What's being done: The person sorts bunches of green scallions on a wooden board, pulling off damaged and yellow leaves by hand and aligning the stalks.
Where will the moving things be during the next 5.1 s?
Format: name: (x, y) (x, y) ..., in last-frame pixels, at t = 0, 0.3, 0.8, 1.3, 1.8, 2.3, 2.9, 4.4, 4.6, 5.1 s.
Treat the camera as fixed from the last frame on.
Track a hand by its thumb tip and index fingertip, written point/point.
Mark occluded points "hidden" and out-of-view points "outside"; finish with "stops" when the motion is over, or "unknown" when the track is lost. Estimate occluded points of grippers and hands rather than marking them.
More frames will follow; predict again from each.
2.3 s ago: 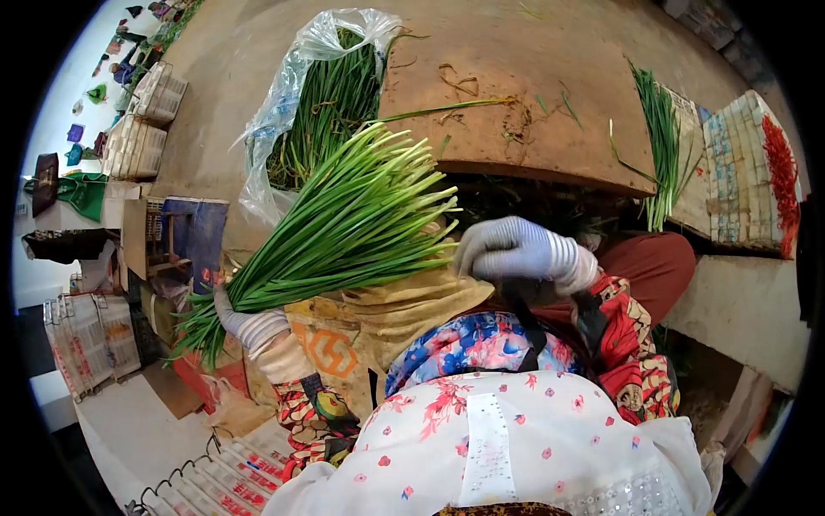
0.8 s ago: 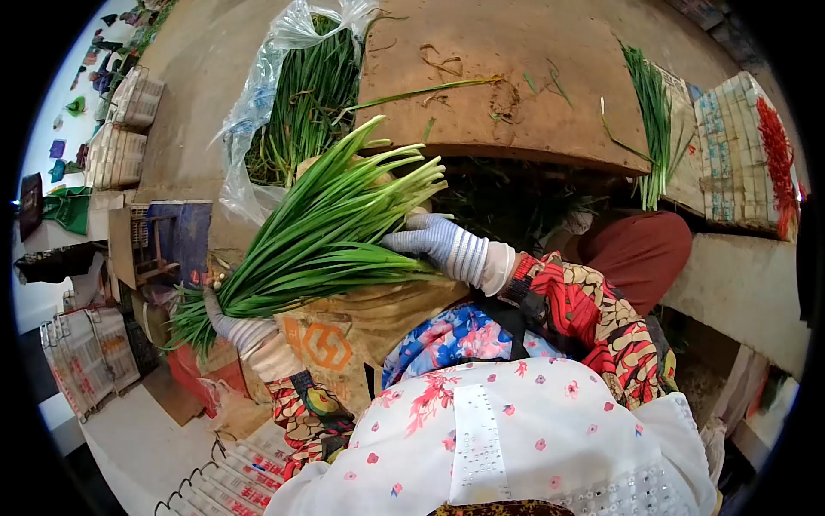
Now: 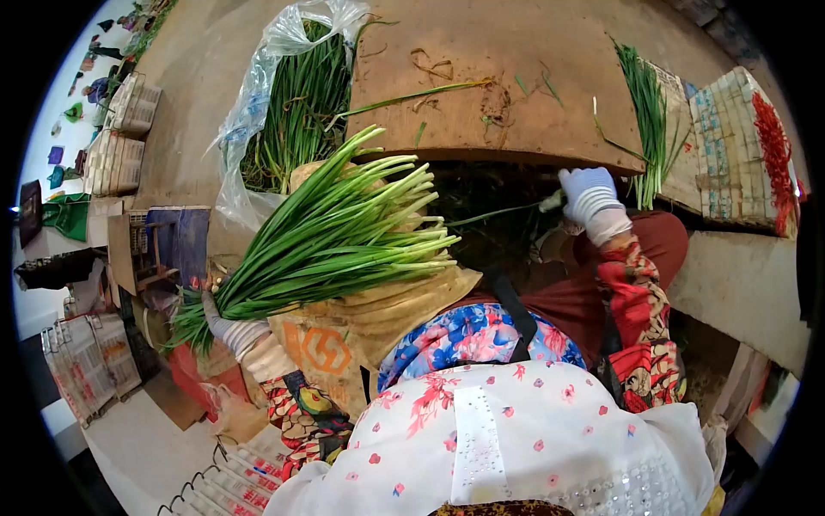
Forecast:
large bunch of green scallions: (318, 248) (315, 244) (313, 248) (312, 247) (313, 247) (318, 244) (303, 240) (327, 233) (325, 239) (313, 247)
left hand: (205, 294)/(212, 282) (206, 289)/(209, 280) (204, 291)/(213, 277) (206, 290)/(208, 278) (206, 285)/(212, 275) (206, 286)/(213, 276) (204, 290)/(208, 278) (218, 271)/(225, 270) (214, 276)/(220, 270) (198, 285)/(207, 281)
right hand: (568, 205)/(570, 183) (412, 206)/(423, 197) (545, 204)/(548, 198) (414, 220)/(419, 207) (404, 215)/(398, 201) (507, 168)/(507, 159) (418, 210)/(417, 226) (445, 174)/(433, 172) (541, 194)/(543, 192) (416, 192)/(408, 181)

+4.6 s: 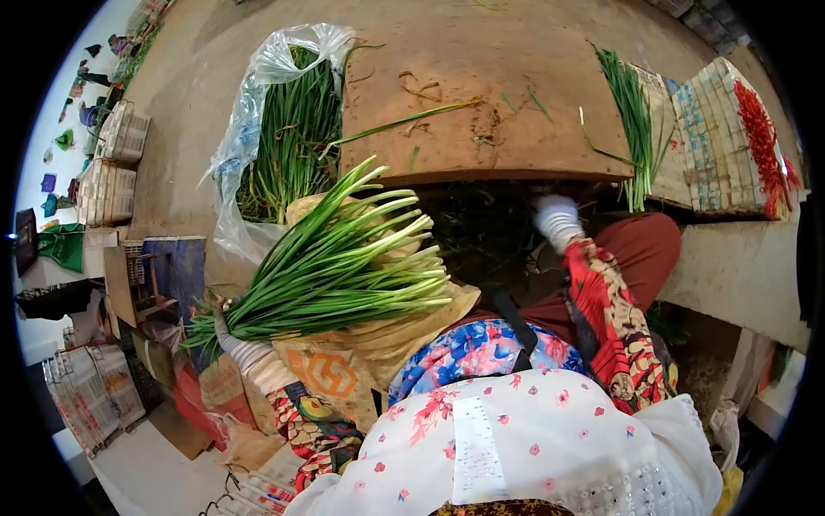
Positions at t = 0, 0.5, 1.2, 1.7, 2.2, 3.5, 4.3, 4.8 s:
large bunch of green scallions: (325, 267) (317, 278) (321, 336) (331, 330) (330, 336) (325, 323) (314, 308) (320, 303)
left hand: (217, 309)/(223, 303) (204, 320)/(212, 316) (210, 386)/(197, 362) (207, 383)/(188, 355) (206, 384)/(202, 369) (197, 380)/(180, 354) (191, 359)/(195, 359) (187, 338)/(187, 329)
right hand: (534, 207)/(536, 205) (414, 219)/(405, 207) (422, 100)/(423, 78) (543, 95)/(547, 71) (466, 232)/(447, 201) (466, 213)/(462, 230) (430, 303)/(436, 293) (469, 300)/(477, 304)

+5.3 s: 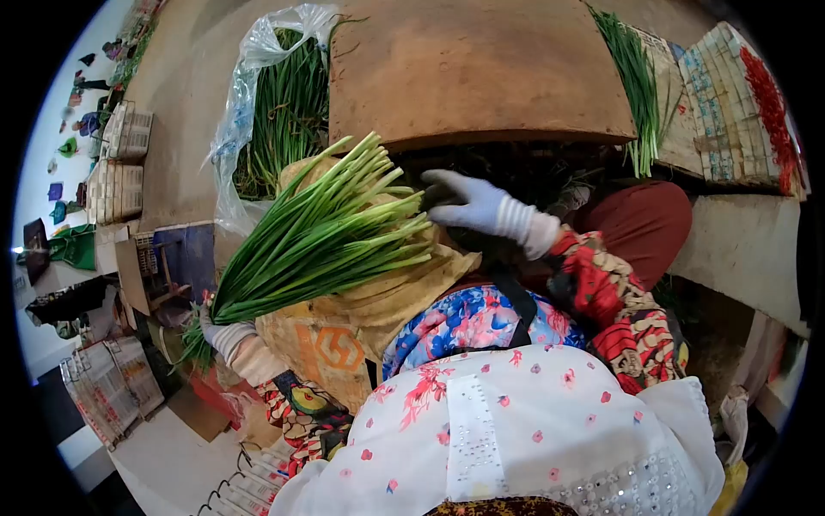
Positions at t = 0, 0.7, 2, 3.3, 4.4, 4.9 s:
large bunch of green scallions: (313, 243) (294, 246) (309, 237) (307, 238) (295, 243) (293, 252)
left hand: (205, 301)/(208, 293) (206, 301)/(212, 289) (203, 303)/(210, 292) (214, 301)/(226, 284) (180, 306)/(185, 300) (189, 308)/(194, 298)
right hand: (435, 213)/(427, 178) (350, 237)/(347, 214) (369, 224)/(366, 242) (403, 188)/(397, 175) (502, 135)/(505, 131) (417, 225)/(408, 201)

